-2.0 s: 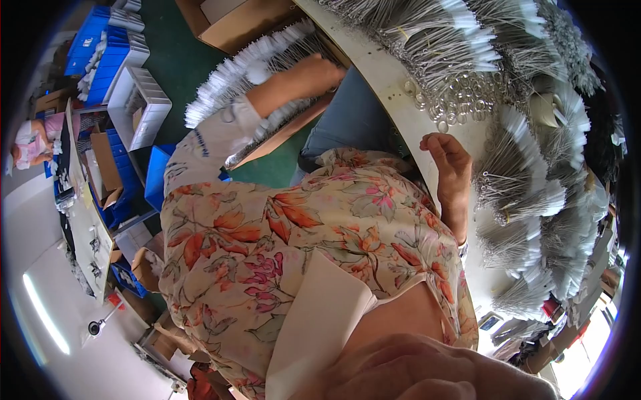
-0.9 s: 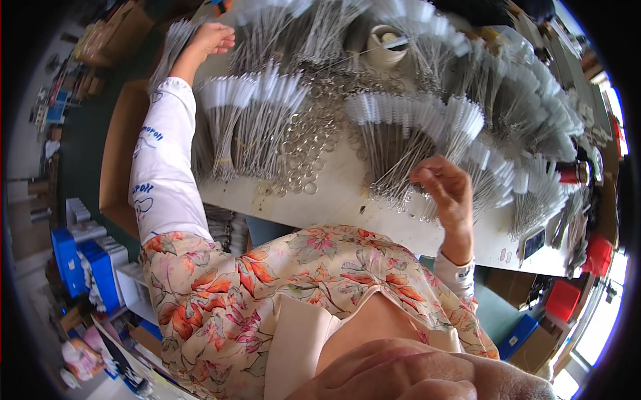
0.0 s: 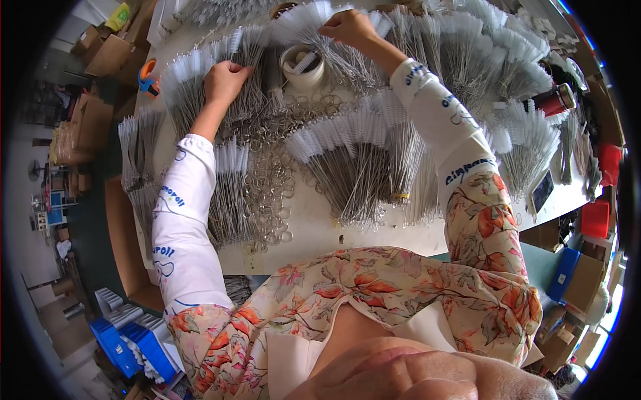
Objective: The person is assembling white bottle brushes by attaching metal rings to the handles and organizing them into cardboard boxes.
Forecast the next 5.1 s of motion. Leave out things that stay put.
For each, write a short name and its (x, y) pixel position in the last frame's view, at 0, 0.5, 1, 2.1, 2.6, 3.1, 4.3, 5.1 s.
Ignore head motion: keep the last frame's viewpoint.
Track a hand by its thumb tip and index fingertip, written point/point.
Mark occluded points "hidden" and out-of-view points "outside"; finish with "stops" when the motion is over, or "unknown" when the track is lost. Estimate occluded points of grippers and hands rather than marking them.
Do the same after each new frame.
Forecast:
bunch of white bottle brushes: hidden (135, 37) (125, 132) (319, 186) (471, 207) (393, 271) (370, 238) (291, 237)
metal ring: hidden hidden hidden hidden hidden hidden (293, 242) (288, 229)
left hand: (252, 64)/(240, 70) (155, 45)/(157, 45) (137, 159)/(140, 138) (356, 167)/(360, 157) (351, 248)/(353, 237) (346, 277)/(343, 270) (284, 262)/(280, 246) (276, 249)/(273, 240)
right hand: (320, 31)/(328, 29) (408, 12)/(416, 14) (433, 9)/(437, 14) (401, 193)/(387, 159) (400, 226)/(406, 225) (354, 269)/(353, 273) (303, 277)/(296, 275) (289, 259)/(288, 250)

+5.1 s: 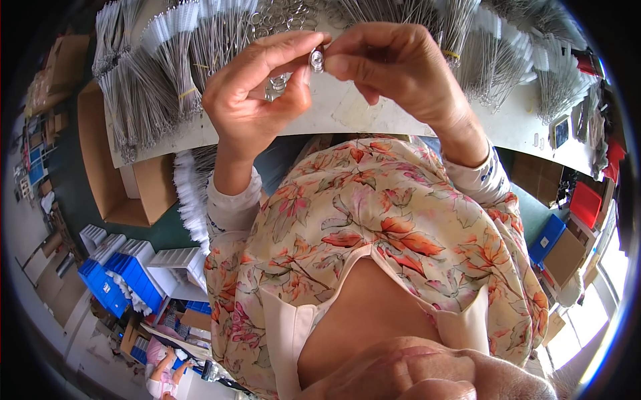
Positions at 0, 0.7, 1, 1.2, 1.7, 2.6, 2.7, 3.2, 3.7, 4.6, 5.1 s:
bunch of white bottle brushes: (320, 63) (376, 104) (376, 104) (376, 104) (376, 104) (376, 104) (376, 104) (376, 104) (376, 104) (338, 97) (360, 108)
metal ring: (314, 57) (296, 99) (296, 99) (296, 99) (296, 99) (296, 99) hidden hidden hidden (300, 97) (298, 80)
bunch of white bottle brushes: hidden hidden hidden outside (493, 25) (594, 85) (582, 81) (326, 106) (356, 71) (435, 114) (335, 86)
left hand: (304, 62)/(310, 35) (227, 31)/(222, 36) (183, 31)/(186, 21) (143, 83)/(137, 93) (124, 94)/(127, 96) (153, 35)/(173, 23) (221, 14)/(240, 2) (367, 38)/(365, 25) (397, 163)/outside (299, 91)/(293, 90) (288, 80)/(301, 67)
right hand: (331, 65)/(326, 63) (343, 24)/(346, 24) (365, 2)/(372, 2) outside (491, 39)/(497, 43) (591, 73)/(587, 73) unknown

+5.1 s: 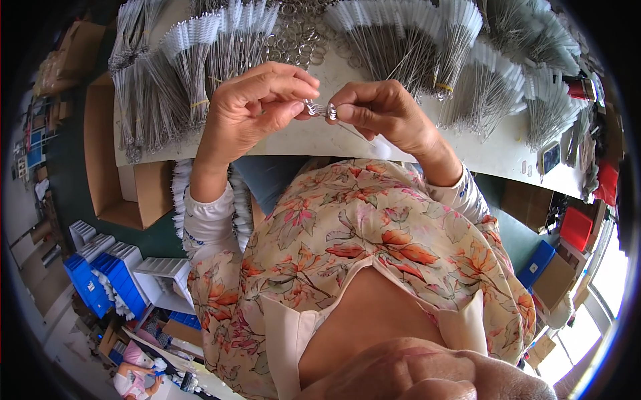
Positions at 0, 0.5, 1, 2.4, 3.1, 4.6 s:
bunch of white bottle brushes: (359, 135) (352, 108) (349, 110) (316, 69) (171, 197) hidden
metal ring: (309, 105) (323, 82) (324, 70) (325, 9) hidden hidden
bunch of white bottle brushes: (339, 113) (353, 72) (340, 84) (332, 67) (174, 199) hidden
left hand: (299, 103)/(312, 93) (315, 90)/(322, 56) (316, 66)/(335, 35) outside (123, 159)/(134, 161) outside
right hand: (340, 111)/(332, 118) (362, 79)/(345, 87) (347, 78)/(340, 74) (345, 47)/(337, 35) (330, 111)/(326, 107) (472, 3)/outside

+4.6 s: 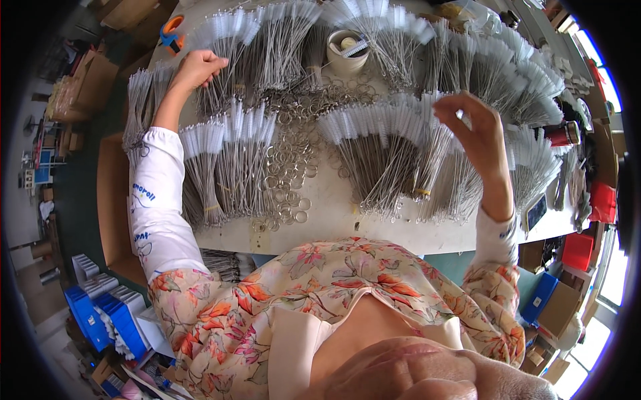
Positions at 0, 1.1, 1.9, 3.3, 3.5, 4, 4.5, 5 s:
bunch of white bottle brushes: hidden hidden (236, 12) (352, 211) (401, 220) (398, 235) (465, 211) (387, 211)
left hand: (225, 60)/(218, 68) (270, 45)/(253, 47) (230, 23)/(232, 21) (400, 192)/(408, 184) (391, 222)/(403, 214) (362, 239)/(361, 228) (342, 169)/(337, 165) (324, 192)/(320, 191)
right hand: (441, 112)/(436, 104) outside (464, 34)/(465, 38) (436, 182)/(421, 174) (436, 179)/(424, 177) (368, 235)/(369, 234) (410, 222)/(406, 219) (383, 230)/(382, 228)

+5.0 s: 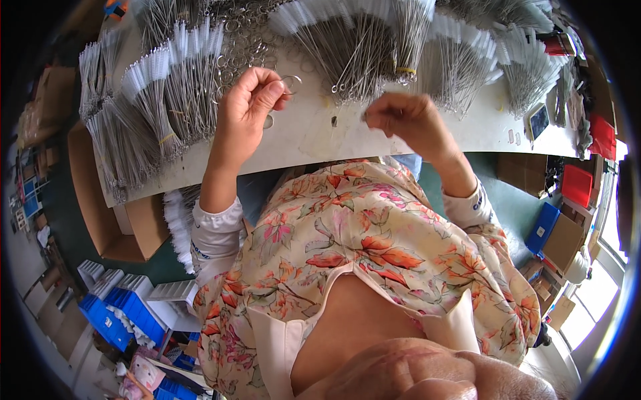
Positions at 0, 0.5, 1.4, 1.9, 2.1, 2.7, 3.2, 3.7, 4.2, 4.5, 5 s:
bunch of white bottle brushes: (373, 117) (302, 125) (306, 105) (287, 101) (285, 115) (350, 130) stops
metal ring: (289, 85) (299, 94) (286, 104) (279, 100) (277, 104) (263, 137) stops
bunch of white bottle brushes: hidden hidden hidden hidden hidden hidden outside (503, 62) (499, 44) (524, 58) (494, 84)
left hand: (283, 86)/(279, 88) (275, 89)/(272, 78) (277, 117)/(270, 86) (267, 112)/(267, 85) (265, 109)/(269, 81) (189, 72)/(182, 74) (102, 130)/(107, 128) (117, 139)/(120, 140) (83, 117)/(85, 106) (116, 100)/(125, 90) (128, 114)/(137, 106)
right hand: (371, 125)/(369, 123) (300, 134)/(294, 123) (309, 110)/(297, 106) (290, 109)/(286, 107) (290, 127)/(286, 127) (350, 24)/(358, 22) (346, 10)/(352, 7) (501, 74)/(501, 74) (496, 57)/(493, 63) (541, 74)/(536, 70) (497, 102)/(500, 103)

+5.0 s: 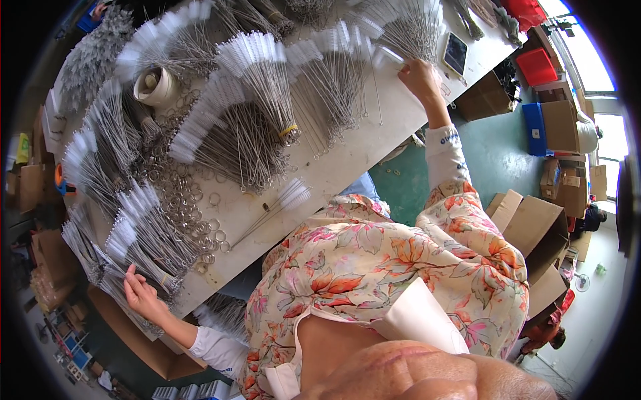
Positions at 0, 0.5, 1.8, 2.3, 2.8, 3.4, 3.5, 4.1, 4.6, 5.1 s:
bunch of white bottle brushes: (278, 206) (278, 206) (278, 206) (278, 206) (278, 206) (277, 199) (245, 224) (213, 238) (216, 245) (196, 283)
metal ring: (225, 247) (225, 247) hidden hidden hidden (205, 262) (203, 267) (174, 282) (170, 296) (172, 332)
bunch of white bottle brushes: (389, 57) (378, 28) (237, 253) (216, 245) (306, 220) (282, 201) (273, 208) (177, 265) (187, 271) (187, 306)
left hand: (127, 274)/(130, 264) (134, 271)/(139, 261) (215, 205)/(204, 199) (256, 284)/(185, 194) (276, 236)/(261, 231) (206, 253)/(209, 250) (200, 259)/(199, 250) (184, 266)/(161, 260) (166, 279)/(153, 263) (169, 320)/(168, 306)
right hand: (401, 72)/(406, 70) (390, 34)/(396, 32) (202, 154)/(191, 178) (214, 245)/(216, 241) (289, 220)/(296, 218) (239, 245)/(236, 242) (231, 252)/(228, 247) (176, 266)/(182, 260) (182, 269)/(180, 264) (185, 298)/(183, 293)

